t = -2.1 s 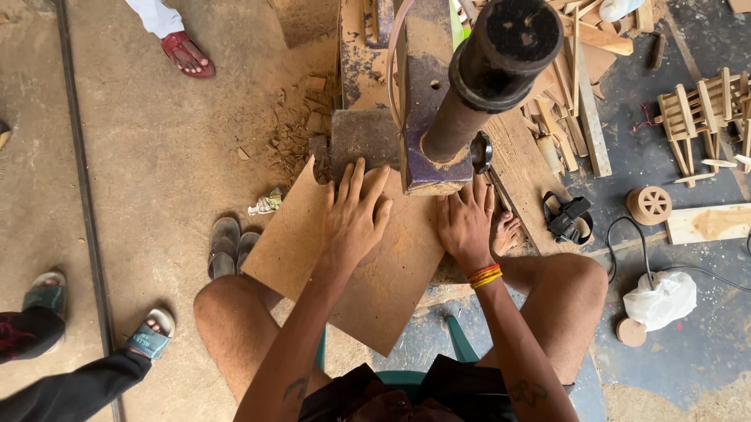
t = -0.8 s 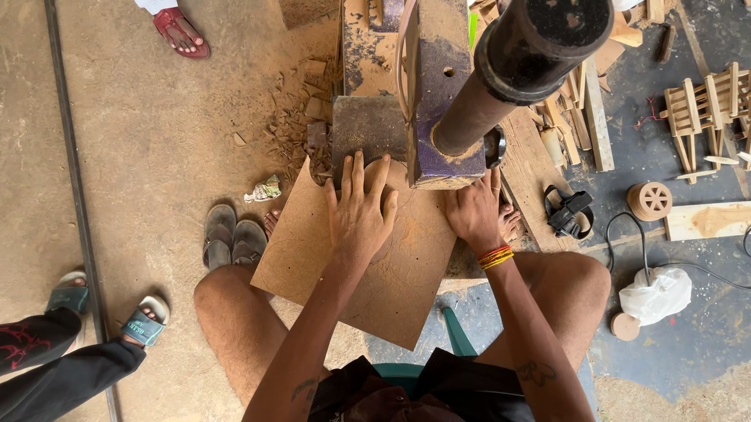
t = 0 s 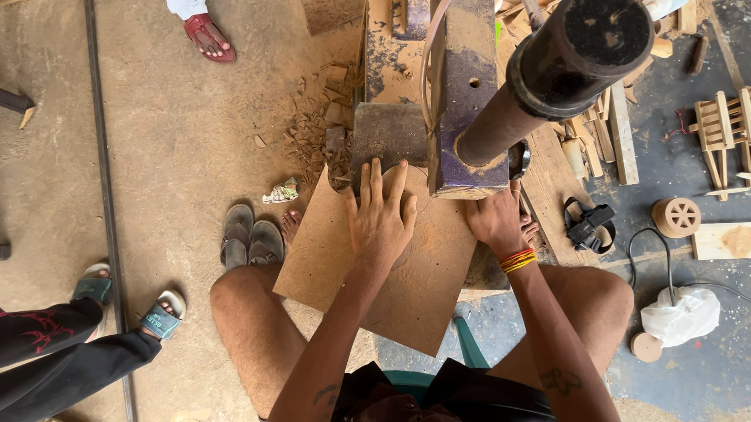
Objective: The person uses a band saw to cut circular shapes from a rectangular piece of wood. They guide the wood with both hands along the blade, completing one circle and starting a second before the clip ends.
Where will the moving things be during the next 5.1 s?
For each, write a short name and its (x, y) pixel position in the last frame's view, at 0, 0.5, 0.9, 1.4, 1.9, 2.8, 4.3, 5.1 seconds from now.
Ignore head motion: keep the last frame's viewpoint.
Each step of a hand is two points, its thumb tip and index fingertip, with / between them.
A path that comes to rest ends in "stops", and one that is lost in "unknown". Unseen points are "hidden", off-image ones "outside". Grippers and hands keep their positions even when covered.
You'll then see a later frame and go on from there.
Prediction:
brown wooden board with curved cutouts: (399, 246) (400, 247) (401, 247) (402, 249) (403, 249) (411, 247) (414, 240) (418, 239)
left hand: (412, 199)/(400, 163) (412, 197)/(400, 161) (414, 196)/(400, 161) (414, 196)/(396, 161) (413, 198)/(397, 163) (413, 196)/(398, 162) (407, 223)/(394, 175) (409, 222)/(395, 175)
right hand: (469, 194)/(468, 168) (471, 191)/(468, 167) (464, 187)/(464, 170) (463, 183)/(463, 169) (464, 183)/(463, 171) (434, 267)/(461, 234) (443, 258)/(465, 223) (447, 255)/(468, 221)

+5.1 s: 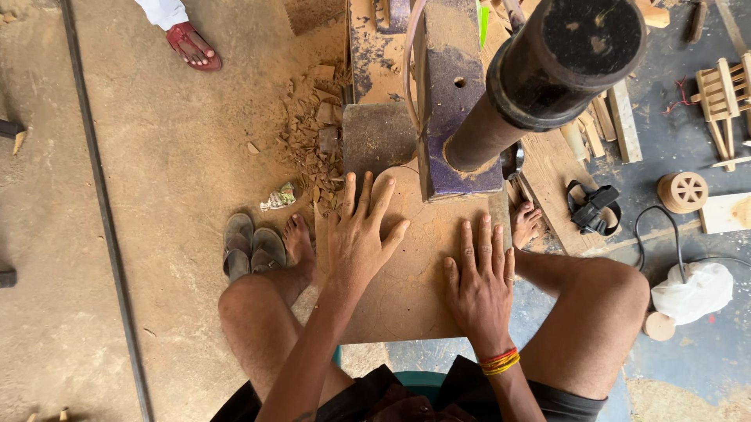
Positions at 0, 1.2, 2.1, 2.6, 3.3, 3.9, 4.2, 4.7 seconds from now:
brown wooden board with curved cutouts: (417, 244) (418, 241) (422, 238) (423, 237) (425, 232) (431, 232) stops
right hand: (447, 258)/(467, 221) (454, 250)/(467, 213) (459, 243)/(471, 207) (461, 241)/(471, 205) (462, 236)/(472, 203) (467, 232)/(475, 202) stops

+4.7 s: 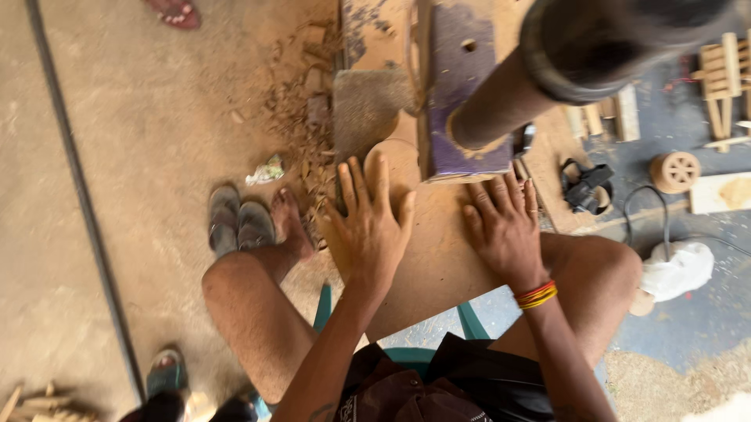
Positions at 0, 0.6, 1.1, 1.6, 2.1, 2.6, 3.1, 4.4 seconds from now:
left hand: (411, 195)/(378, 154) (399, 171)/(412, 140) (396, 168)/(409, 140) (395, 165)/(408, 135) stops
right hand: (468, 210)/(475, 181) (445, 262)/(479, 229) (447, 254)/(478, 222) (451, 248)/(480, 215) (454, 245)/(484, 210) (450, 242)/(482, 211) (453, 240)/(484, 207) (458, 232)/(486, 197)

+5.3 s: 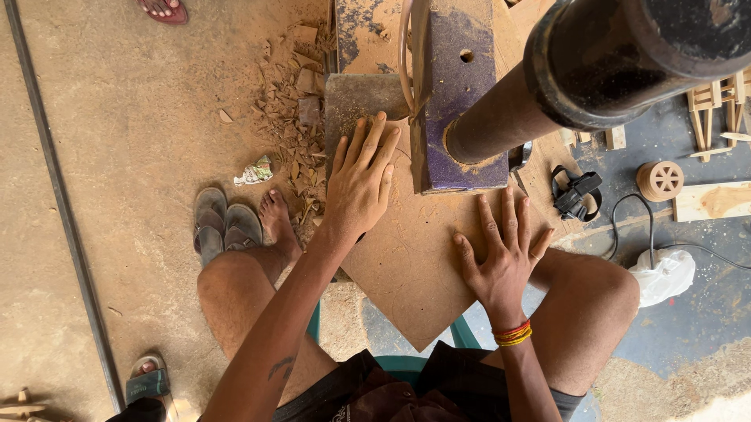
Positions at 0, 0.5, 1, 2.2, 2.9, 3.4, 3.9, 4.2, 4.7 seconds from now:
brown wooden board with curved cutouts: (431, 211) (433, 207) (434, 205) (436, 200) (437, 198) (437, 195) stops
left hand: (387, 166)/(395, 131) (388, 168)/(393, 130) (388, 168)/(392, 129) (389, 165)/(387, 126) (388, 165)/(386, 125) (387, 163)/(383, 124) (388, 165)/(381, 126) (387, 166)/(380, 127) (393, 171)/(397, 134)
right hand: (454, 236)/(480, 199) (459, 233)/(483, 198) (460, 229)/(484, 195) (464, 220)/(488, 193) (468, 215)/(489, 193) (470, 212)/(491, 194) (471, 211)/(491, 196) stops

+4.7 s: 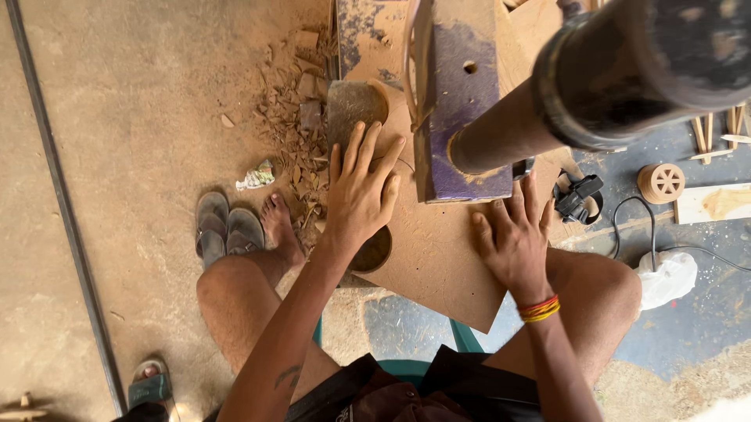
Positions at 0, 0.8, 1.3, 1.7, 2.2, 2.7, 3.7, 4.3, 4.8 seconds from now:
right hand: (477, 213)/(487, 191) (474, 213)/(489, 202) (473, 211)/(486, 196) (474, 207)/(486, 192) (474, 204)/(487, 189) (477, 202)/(491, 188) (481, 201)/(499, 201) (481, 203)/(492, 187) (480, 202)/(505, 210)

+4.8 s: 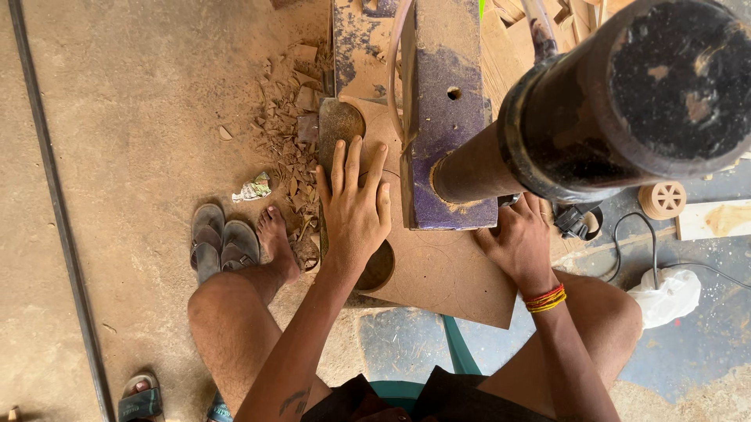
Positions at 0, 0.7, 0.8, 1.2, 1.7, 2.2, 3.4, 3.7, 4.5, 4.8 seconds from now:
right hand: (473, 223)/(499, 232) (476, 225)/(503, 228) (479, 226)/(503, 226) (475, 227)/(487, 185) (479, 219)/(489, 185) (470, 223)/(491, 171) (441, 240)/(473, 218) (442, 238)/(473, 217) (446, 235)/(473, 215) (448, 234)/(474, 214)

